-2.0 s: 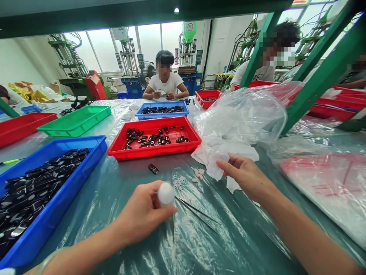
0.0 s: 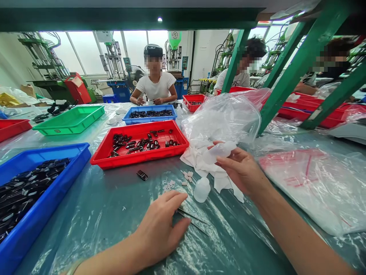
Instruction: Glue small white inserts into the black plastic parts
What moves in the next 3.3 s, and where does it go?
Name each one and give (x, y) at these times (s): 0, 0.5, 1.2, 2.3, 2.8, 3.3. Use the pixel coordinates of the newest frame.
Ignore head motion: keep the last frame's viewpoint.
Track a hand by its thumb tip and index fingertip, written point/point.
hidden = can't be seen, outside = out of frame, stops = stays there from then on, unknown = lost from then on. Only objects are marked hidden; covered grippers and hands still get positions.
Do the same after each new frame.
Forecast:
small translucent white glue bottle: (202, 189) (209, 182) (211, 178) stops
small white cloth: (221, 151) (227, 149) (203, 175) (230, 187) (239, 174) (223, 173)
black plastic part: (142, 175) (142, 175) (144, 176) (139, 180) (138, 192) (148, 208)
left hand: (187, 216)/(191, 197) (215, 193)/(212, 190) (152, 176)/(152, 166) (144, 185)/(142, 175) (143, 198)/(141, 183) (146, 208)/(151, 195)
right hand: (216, 156)/(215, 144) (226, 144)/(221, 145) (195, 183)/(195, 180) (225, 195)/(227, 189) (237, 178)/(246, 161) (199, 202)/(194, 189)

